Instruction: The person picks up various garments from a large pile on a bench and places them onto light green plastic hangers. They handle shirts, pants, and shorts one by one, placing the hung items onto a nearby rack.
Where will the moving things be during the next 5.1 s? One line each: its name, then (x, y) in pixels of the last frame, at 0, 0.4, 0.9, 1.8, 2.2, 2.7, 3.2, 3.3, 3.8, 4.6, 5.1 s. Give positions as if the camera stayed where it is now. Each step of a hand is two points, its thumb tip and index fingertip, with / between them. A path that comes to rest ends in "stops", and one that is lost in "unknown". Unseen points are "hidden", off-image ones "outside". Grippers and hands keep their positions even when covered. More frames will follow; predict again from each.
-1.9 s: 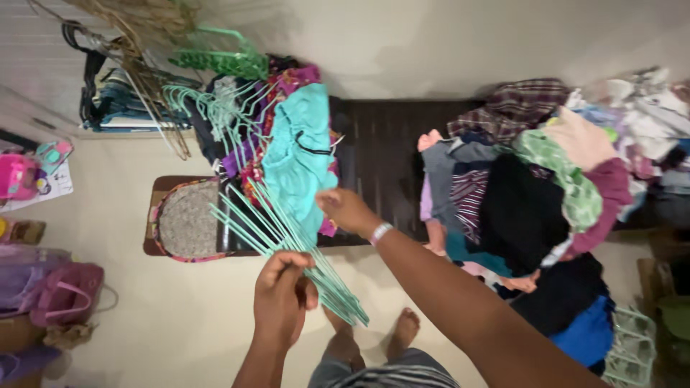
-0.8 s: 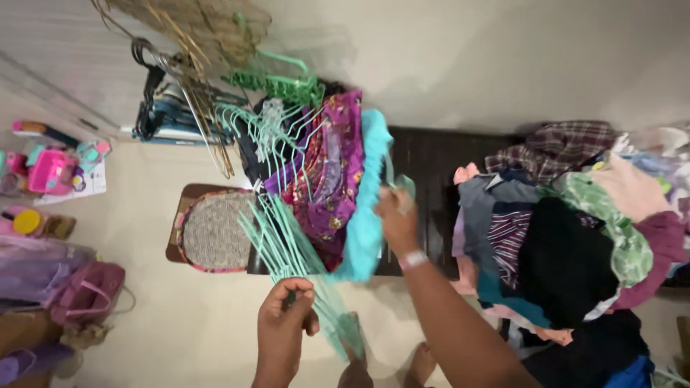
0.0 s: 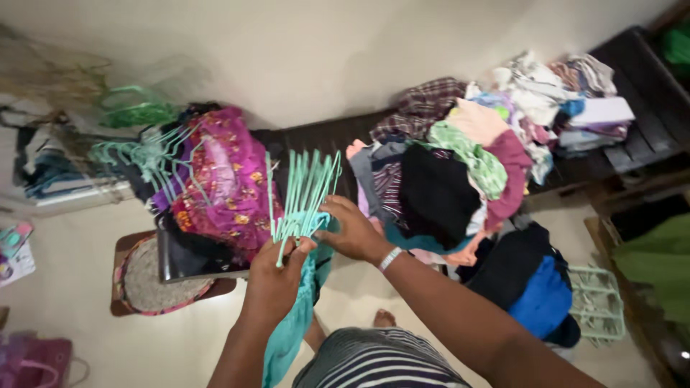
bunch of light green hangers: (302, 205) (336, 199) (365, 173) (324, 156) (324, 163) (310, 173) (379, 156) (381, 152) (388, 164) (376, 200) (368, 210)
turquoise shorts: (295, 307) (328, 281) (357, 258) (342, 250) (351, 255) (370, 236) (362, 266) (364, 266) (366, 285) (525, 307) (545, 255)
light green plastic hanger: (318, 210) (358, 232) (388, 215) (382, 217) (424, 178) (442, 152) (462, 200) (464, 204) (466, 213) (443, 216) (416, 239)
left hand: (305, 245)/(308, 247) (339, 234)/(336, 244) (349, 203)/(352, 223) (310, 185)/(313, 203) (324, 178)/(337, 191) (342, 169)/(357, 182) (394, 177)/(404, 180) (401, 176)/(405, 183) (405, 183)/(407, 186) (393, 165)/(391, 166) (373, 188)/(373, 184)
right hand: (321, 233)/(322, 207) (395, 227)/(384, 222) (433, 226)/(430, 219) (439, 235)/(430, 228) (402, 245)/(400, 219) (398, 239)/(447, 192) (393, 252)/(406, 238) (391, 252)/(398, 238) (399, 294)/(381, 286) (596, 277)/(605, 270) (609, 238)/(610, 239)

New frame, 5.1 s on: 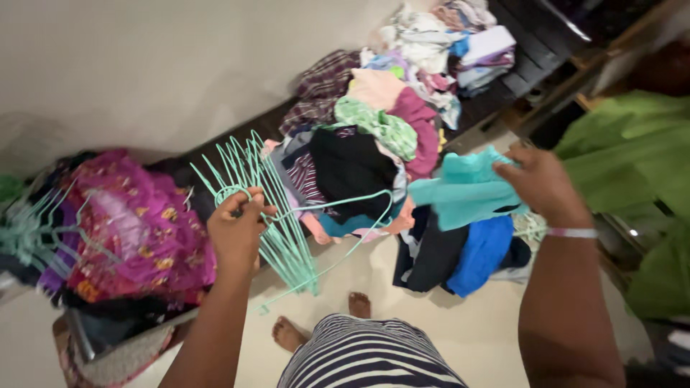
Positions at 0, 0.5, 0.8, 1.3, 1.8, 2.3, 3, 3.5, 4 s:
bunch of light green hangers: (264, 221) (168, 282) (140, 295) (142, 290) (177, 286) (159, 309) (99, 344) (55, 365) (16, 372)
turquoise shorts: (469, 190) (344, 196) (290, 161) (261, 183) stops
magenta floral garment: (140, 221) (140, 221) (140, 221) (140, 221) (140, 221) (140, 221) (140, 221) (140, 221) (137, 246)
light green plastic hanger: (323, 232) (257, 292) (230, 296) (233, 297) (264, 265) (251, 179) (146, 307) hidden hidden
light green plastic hanger: (84, 230) (84, 230) (84, 230) (84, 230) (84, 230) (84, 230) (84, 230) (84, 230) (60, 255)
left hand: (260, 198)/(261, 192) (167, 262)/(166, 252) (153, 288)/(151, 277) (171, 281)/(170, 271) (139, 280)/(154, 281) (127, 286)/(130, 285) (99, 314)/(84, 319) (57, 379)/(62, 369) (61, 368)/(74, 359)
right hand: (496, 165)/(500, 165) (333, 143)/(324, 142) (249, 114)/(243, 113) (265, 274)/(262, 268) (301, 247)/(300, 256) (302, 213)/(295, 213) (222, 306)/(213, 299) (142, 277)/(146, 274) (74, 261)/(67, 250)

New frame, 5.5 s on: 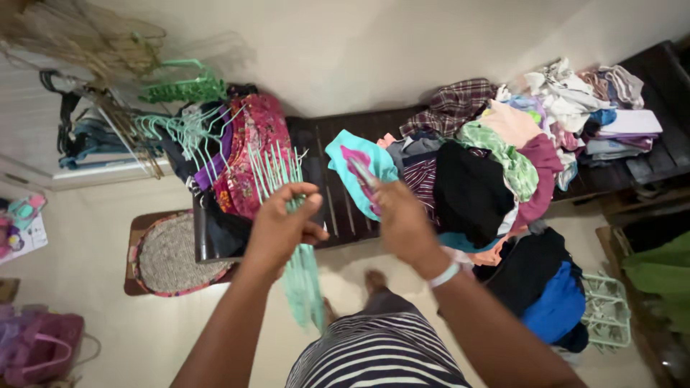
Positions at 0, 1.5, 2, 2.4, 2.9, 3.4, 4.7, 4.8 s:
bunch of light green hangers: (291, 232) (280, 234) (282, 219) (274, 202) (236, 251) (209, 236) (215, 222) (225, 218)
magenta floral garment: (364, 178) (330, 266) (358, 236) (362, 269) (384, 208) (354, 176) stops
pink floral garment: (259, 145) (259, 145) (259, 145) (259, 145) (259, 145) (259, 145) (242, 169) (260, 176)
light green plastic hanger: (363, 175) (334, 221) (335, 161) (332, 187) hidden hidden hidden hidden
light green plastic hanger: hidden hidden hidden hidden (215, 145) (215, 145) (265, 179) (266, 196)
left hand: (316, 201)/(314, 195) (274, 238)/(269, 225) (259, 217)/(262, 210) (240, 199)/(243, 192) (211, 225)/(213, 216) (216, 246)/(219, 239) (251, 224)/(240, 211) (262, 219)/(246, 203)
right hand: (386, 200)/(374, 197) (369, 196)/(364, 197) (410, 187)/(398, 182) (356, 252)/(345, 238) (405, 135)/(404, 126) (287, 184)/(285, 173) (296, 206)/(289, 200) (296, 224)/(288, 218)

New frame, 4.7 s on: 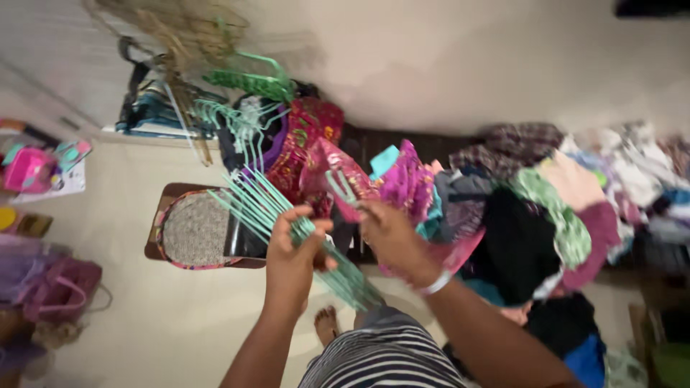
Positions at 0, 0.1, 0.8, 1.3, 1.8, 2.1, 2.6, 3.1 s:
bunch of light green hangers: (282, 221) (295, 220) (331, 221) (343, 245) (318, 201) (307, 225) (282, 228) (249, 236)
pink floral garment: (350, 189) (364, 198) (358, 302) (349, 269) (365, 297) (415, 312) (432, 201) (390, 162)
light green plastic hanger: (342, 189) (342, 207) (351, 252) (378, 230) hidden hidden hidden hidden
left hand: (319, 232)/(308, 214) (332, 230)/(317, 208) (335, 242)/(331, 216) (330, 261)/(325, 227) (313, 215)/(306, 188) (286, 211)/(280, 189) (275, 233)/(276, 224) (264, 268)/(269, 262)
right hand: (361, 219)/(353, 211) (358, 239)/(350, 230) (353, 236)/(356, 208) (404, 186)/(395, 191) (372, 320)/(361, 302) (410, 285)/(409, 286) (421, 147)/(428, 140) (263, 179)/(266, 171)

